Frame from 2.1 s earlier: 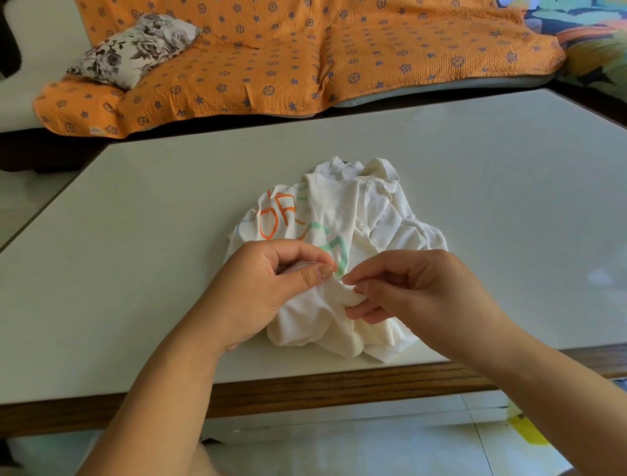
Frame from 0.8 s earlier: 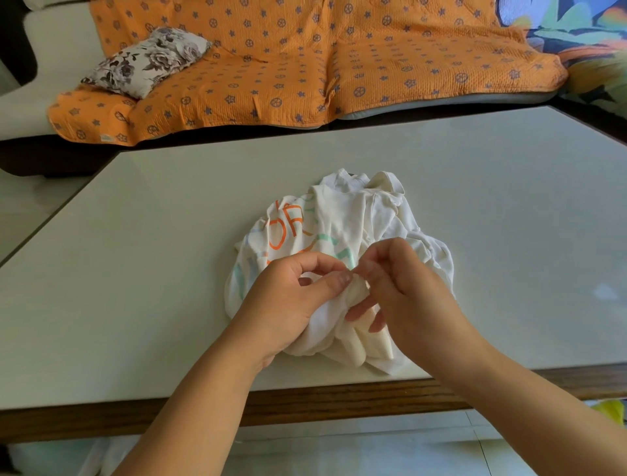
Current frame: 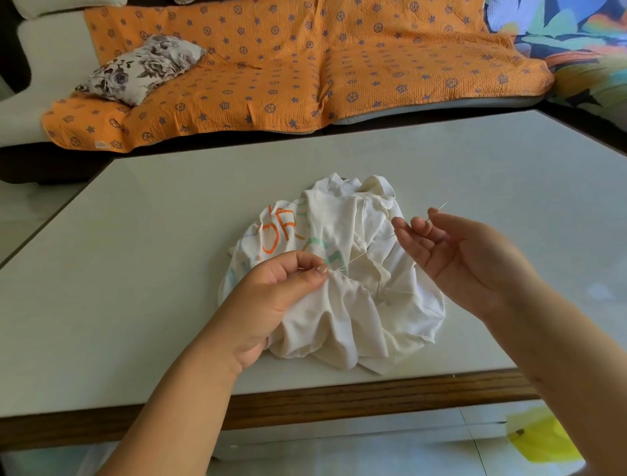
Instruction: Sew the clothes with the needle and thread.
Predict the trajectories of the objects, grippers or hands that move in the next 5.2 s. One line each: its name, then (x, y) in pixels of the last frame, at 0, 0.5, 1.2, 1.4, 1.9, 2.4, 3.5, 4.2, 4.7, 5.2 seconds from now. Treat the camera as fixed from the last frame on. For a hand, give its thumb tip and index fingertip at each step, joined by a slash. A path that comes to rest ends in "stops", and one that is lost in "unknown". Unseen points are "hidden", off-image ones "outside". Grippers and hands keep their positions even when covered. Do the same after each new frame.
sewing needle with white thread: (441, 208) (448, 213) (450, 217) (387, 235) (361, 252) (374, 246) (340, 282) (351, 275) (367, 248) (431, 198)
left hand: (329, 274)/(331, 272) (320, 274)/(324, 271) (318, 273)/(322, 270) (325, 276)/(331, 272) (337, 296)/(341, 276) (342, 279)/(341, 278) (338, 282)/(337, 279) (346, 283)/(356, 275) (349, 290)/(356, 286) (348, 298)/(358, 294)
right hand: (426, 217)/(428, 216) (452, 221)/(445, 222) (458, 224)/(449, 226) (390, 243)/(387, 248) (367, 265)/(363, 268) (374, 259)/(374, 267) (356, 291)/(344, 295) (355, 280)/(356, 284) (379, 247)/(373, 255) (424, 212)/(419, 209)

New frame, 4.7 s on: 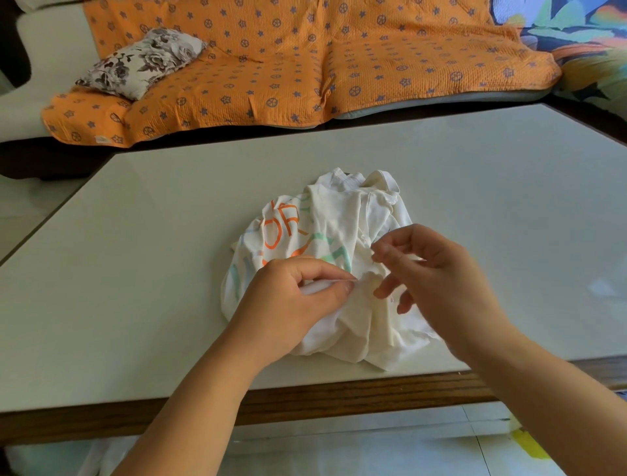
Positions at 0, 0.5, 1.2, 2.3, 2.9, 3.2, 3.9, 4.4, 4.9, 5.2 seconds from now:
sewing needle with white thread: (372, 242) (438, 193) (459, 214) (351, 275) (347, 288) (347, 291) (343, 276) (421, 205) (459, 187) (478, 185)
left hand: (354, 286)/(361, 282) (353, 293)/(364, 290) (336, 292)/(349, 288) (334, 293)/(341, 285) (346, 293)/(342, 284) (339, 293)/(346, 284) (354, 288)/(348, 280) (349, 290)/(352, 283) (345, 299)/(352, 293) (329, 302)/(334, 294)
right hand: (384, 242)/(379, 250) (431, 206)/(425, 204) (469, 221)/(455, 220) (369, 281)/(351, 281) (369, 293)/(349, 294) (364, 293)/(349, 296) (355, 290)/(340, 274) (422, 209)/(417, 210) (448, 195)/(440, 196) (474, 194)/(468, 195)

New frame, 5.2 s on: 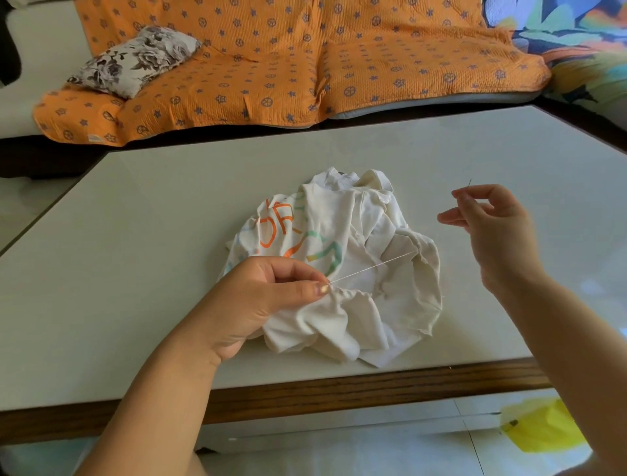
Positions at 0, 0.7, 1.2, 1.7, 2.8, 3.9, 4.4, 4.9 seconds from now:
sewing needle with white thread: (468, 184) (340, 249) (356, 243) (357, 238) (367, 233) (348, 272) (359, 280) (388, 278)
left hand: (323, 299)/(327, 291) (341, 289)/(344, 280) (313, 271)/(302, 295) (307, 291)/(301, 271) (307, 276)/(309, 276) (337, 275)/(341, 268) (333, 272)/(340, 272) (328, 273)/(337, 275)
right hand: (465, 193)/(459, 194) (347, 275)/(322, 277) (357, 267)/(353, 276) (357, 271)/(354, 278) (364, 269)/(361, 270) (370, 287)/(355, 280) (379, 283)/(367, 285) (401, 277)/(392, 287)

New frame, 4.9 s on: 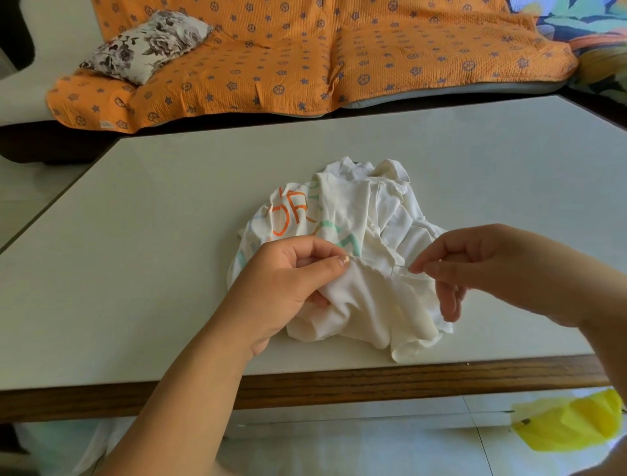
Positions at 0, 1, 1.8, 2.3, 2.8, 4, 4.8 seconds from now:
sewing needle with white thread: (408, 270) (359, 265) (360, 264) (366, 253) (380, 235) (439, 216) (364, 265)
left hand: (345, 263)/(356, 266) (347, 265)/(358, 266) (355, 264)/(356, 261) (360, 257)/(364, 249) (365, 269)/(375, 268) (356, 275)/(364, 273) (346, 263)/(356, 258)
right hand: (421, 269)/(412, 279) (379, 277)/(364, 277) (377, 277)/(363, 274) (375, 261)/(369, 263) (386, 233)/(387, 246) (445, 214)/(437, 220) (385, 276)/(369, 274)

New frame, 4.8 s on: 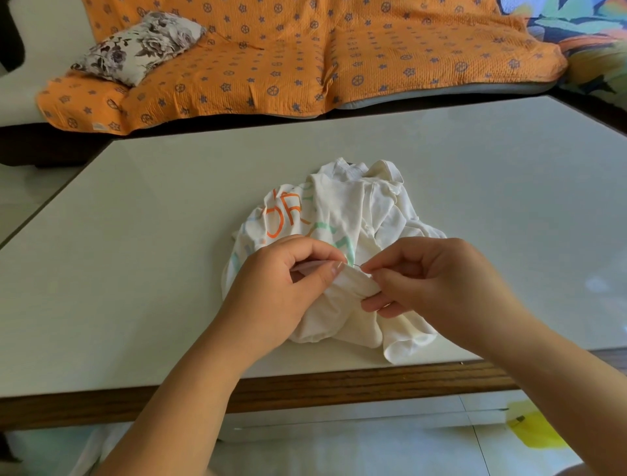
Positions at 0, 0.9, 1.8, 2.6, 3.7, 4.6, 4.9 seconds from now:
sewing needle with white thread: (358, 267) (360, 275) (355, 265) (355, 266) (356, 265) (392, 224) (449, 189)
left hand: (340, 265)/(349, 260) (341, 265)/(351, 261) (350, 273)/(360, 271) (354, 269)/(360, 269) (349, 271)/(357, 269) (350, 277)/(358, 278) (347, 276)/(355, 274)
right hand: (378, 277)/(362, 276) (380, 282)/(367, 284) (363, 273)/(361, 276) (363, 270)/(360, 272) (366, 269)/(357, 266) (392, 229)/(385, 238) (436, 201)/(434, 199)

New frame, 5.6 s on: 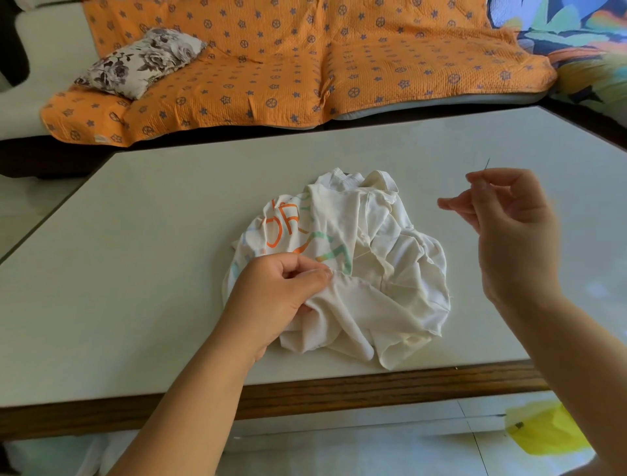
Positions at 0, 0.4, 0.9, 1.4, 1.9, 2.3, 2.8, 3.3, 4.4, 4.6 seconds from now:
sewing needle with white thread: (486, 166) (406, 211) (347, 257) (361, 252) (396, 221) (499, 188) (590, 179) (377, 259) (377, 241) (375, 242)
left hand: (328, 270)/(334, 274) (330, 266)/(336, 263) (339, 265)/(347, 259) (317, 251)/(327, 255) (326, 255)/(324, 255) (331, 284)/(331, 258) (312, 279)/(315, 257) (351, 279)/(347, 257) (347, 286)/(347, 273) (343, 274)/(346, 270)
right hand: (480, 184)/(474, 179) (419, 218)/(411, 217) (350, 273)/(347, 275) (365, 266)/(364, 270) (406, 224)/(404, 227) (487, 197)/(486, 197) (581, 185)/(580, 184) (383, 261)/(381, 271) (382, 254)/(378, 259) (379, 255)/(375, 260)

